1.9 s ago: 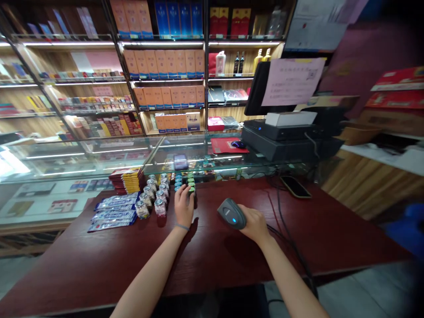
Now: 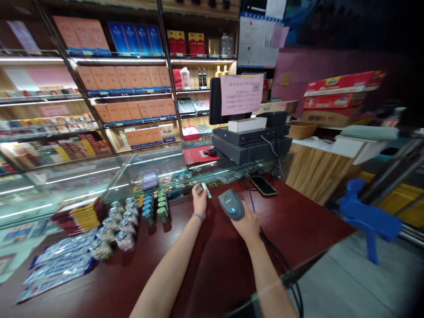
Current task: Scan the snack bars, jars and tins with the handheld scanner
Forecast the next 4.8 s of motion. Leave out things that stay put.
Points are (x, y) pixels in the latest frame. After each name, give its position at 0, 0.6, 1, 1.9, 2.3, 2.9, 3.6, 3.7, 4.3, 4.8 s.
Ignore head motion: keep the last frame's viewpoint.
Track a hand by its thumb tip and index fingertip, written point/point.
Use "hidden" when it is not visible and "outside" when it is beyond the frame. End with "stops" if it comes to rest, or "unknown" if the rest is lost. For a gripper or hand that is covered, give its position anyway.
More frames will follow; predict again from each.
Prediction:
gray handheld barcode scanner: (231, 205) (201, 231) (189, 255) (196, 239) (198, 238) stops
small green tin: (206, 190) (156, 224) (153, 228) (160, 223) (161, 222) (161, 223) (160, 228) (160, 228) (160, 228) (160, 223)
left hand: (206, 189)/(200, 185) (153, 223)/(152, 210) (151, 228)/(149, 216) (165, 225)/(159, 220) (164, 224)/(160, 218) (165, 225)/(160, 215) (154, 247)/(156, 245) (156, 252)/(159, 249) (162, 228)/(156, 216) (163, 225)/(159, 217)
right hand: (233, 210)/(235, 203) (206, 234)/(203, 221) (197, 254)/(189, 245) (203, 239)/(199, 229) (205, 238)/(200, 228) stops

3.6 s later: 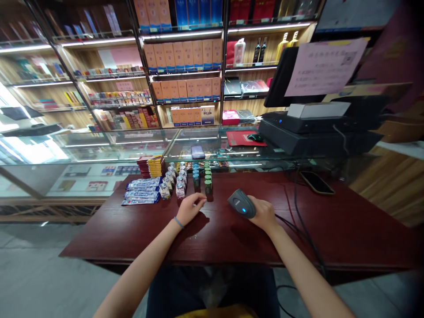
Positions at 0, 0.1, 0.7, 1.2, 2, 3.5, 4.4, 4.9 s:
gray handheld barcode scanner: (242, 204) (243, 204) (243, 204) (243, 204) (234, 215) (292, 188) (302, 190) (295, 187)
small green tin: (209, 189) (209, 189) (209, 189) (207, 186) (209, 187) (263, 168) (262, 166) hidden
left hand: (205, 200)/(206, 200) (206, 204)/(207, 204) (210, 189)/(207, 179) (209, 189)/(207, 182) (206, 186)/(206, 177) (266, 169)/(260, 165) (264, 168)/(261, 164) (256, 171)/(251, 164)
right hand: (246, 207)/(245, 198) (246, 207)/(245, 199) (246, 207)/(245, 197) (248, 206)/(245, 198) (240, 214)/(236, 205) (292, 192)/(298, 189) (299, 192)/(307, 191) (291, 192)/(302, 191)

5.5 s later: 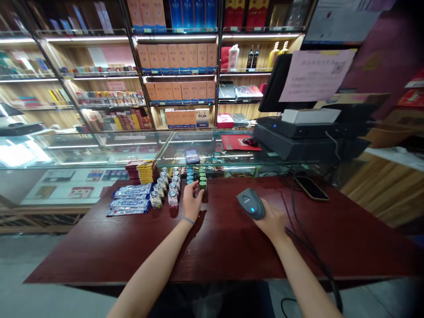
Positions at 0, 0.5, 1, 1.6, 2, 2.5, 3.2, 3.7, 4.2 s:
gray handheld barcode scanner: (251, 204) (246, 206) (232, 220) (231, 221) (257, 203) (289, 194) (301, 194) (300, 193) (281, 195)
small green tin: (203, 186) (203, 188) (205, 192) (204, 192) (216, 191) (251, 179) (259, 173) stops
left hand: (203, 189)/(198, 181) (203, 192)/(203, 183) (202, 189)/(202, 180) (202, 189)/(202, 181) (215, 191)/(213, 185) (252, 180)/(248, 174) (262, 174)/(258, 171) (262, 174)/(257, 170) (242, 183)/(239, 180)
right hand: (256, 208)/(257, 200) (251, 211)/(250, 203) (240, 222)/(236, 210) (240, 222)/(236, 212) (262, 208)/(262, 198) (289, 200)/(296, 197) (298, 198)/(310, 196) (297, 197)/(307, 197) (278, 200)/(287, 195)

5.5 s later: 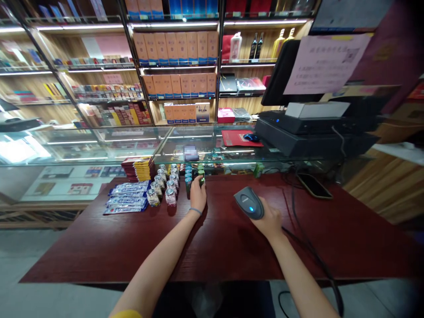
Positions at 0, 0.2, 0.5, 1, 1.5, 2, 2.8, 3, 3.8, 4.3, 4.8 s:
gray handheld barcode scanner: (249, 203) (249, 204) (236, 213) (231, 217) (248, 205) (288, 192) (301, 192) (301, 192) (283, 192) (248, 197) (244, 198)
small green tin: (202, 182) (205, 184) (207, 187) (207, 188) (211, 185) (248, 177) (259, 171) stops
left hand: (204, 184)/(203, 176) (206, 183)/(204, 176) (206, 183)/(205, 175) (206, 184)/(206, 175) (210, 183)/(206, 172) (249, 177)/(244, 172) (262, 174)/(259, 170) (262, 173)/(259, 170) (233, 174)/(227, 167) (200, 182)/(194, 174) (210, 180)/(202, 167)
right hand: (252, 208)/(253, 199) (252, 209)/(252, 200) (245, 216)/(241, 204) (240, 219)/(236, 210) (253, 209)/(253, 199) (288, 197)/(297, 194) (298, 196)/(312, 194) (298, 196)/(311, 194) (279, 197)/(288, 194) (250, 202)/(253, 195) (247, 204)/(248, 195)

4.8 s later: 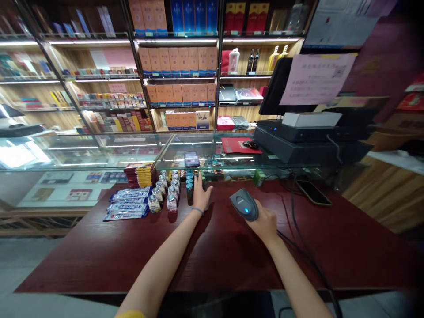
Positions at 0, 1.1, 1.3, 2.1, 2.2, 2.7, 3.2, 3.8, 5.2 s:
gray handheld barcode scanner: (244, 205) (233, 217) (233, 218) (264, 202) (272, 199) (300, 196) (302, 198) (300, 198) (243, 203)
small green tin: (202, 180) (211, 188) (212, 187) (227, 187) (234, 185) (260, 183) stops
left hand: (211, 187)/(203, 173) (210, 185)/(209, 177) (210, 185)/(210, 177) (228, 186)/(223, 180) (234, 185)/(229, 179) (262, 185)/(257, 178) (264, 184)/(261, 181) (262, 184)/(255, 177) (209, 187)/(202, 175)
right hand: (248, 210)/(248, 202) (244, 223)/(239, 209) (243, 223)/(239, 213) (269, 208)/(272, 201) (276, 205)/(280, 200) (297, 202)/(310, 200) (297, 202)/(313, 201) (295, 202)/(309, 201) (246, 209)/(247, 201)

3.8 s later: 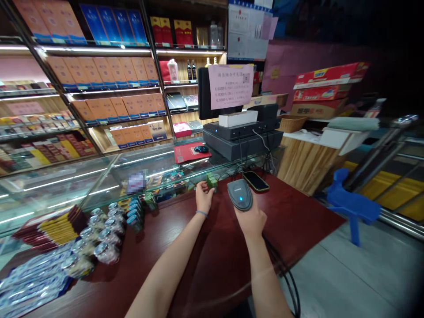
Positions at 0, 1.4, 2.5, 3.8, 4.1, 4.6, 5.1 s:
gray handheld barcode scanner: (240, 195) (192, 220) (195, 219) (191, 231) (210, 212) (240, 194) (246, 192)
small green tin: (150, 201) (150, 201) (155, 205) (154, 219) (172, 206) (214, 190) (214, 185)
left hand: (213, 189)/(206, 183) (157, 212)/(146, 200) (156, 207)/(156, 200) (153, 214)/(152, 205) (174, 205)/(170, 197) (216, 192)/(211, 186) (217, 190)/(213, 185)
right hand: (237, 200)/(247, 196) (195, 225)/(196, 215) (199, 224)/(199, 215) (199, 234)/(196, 223) (215, 217)/(215, 207) (237, 202)/(244, 195) (241, 198)/(252, 194)

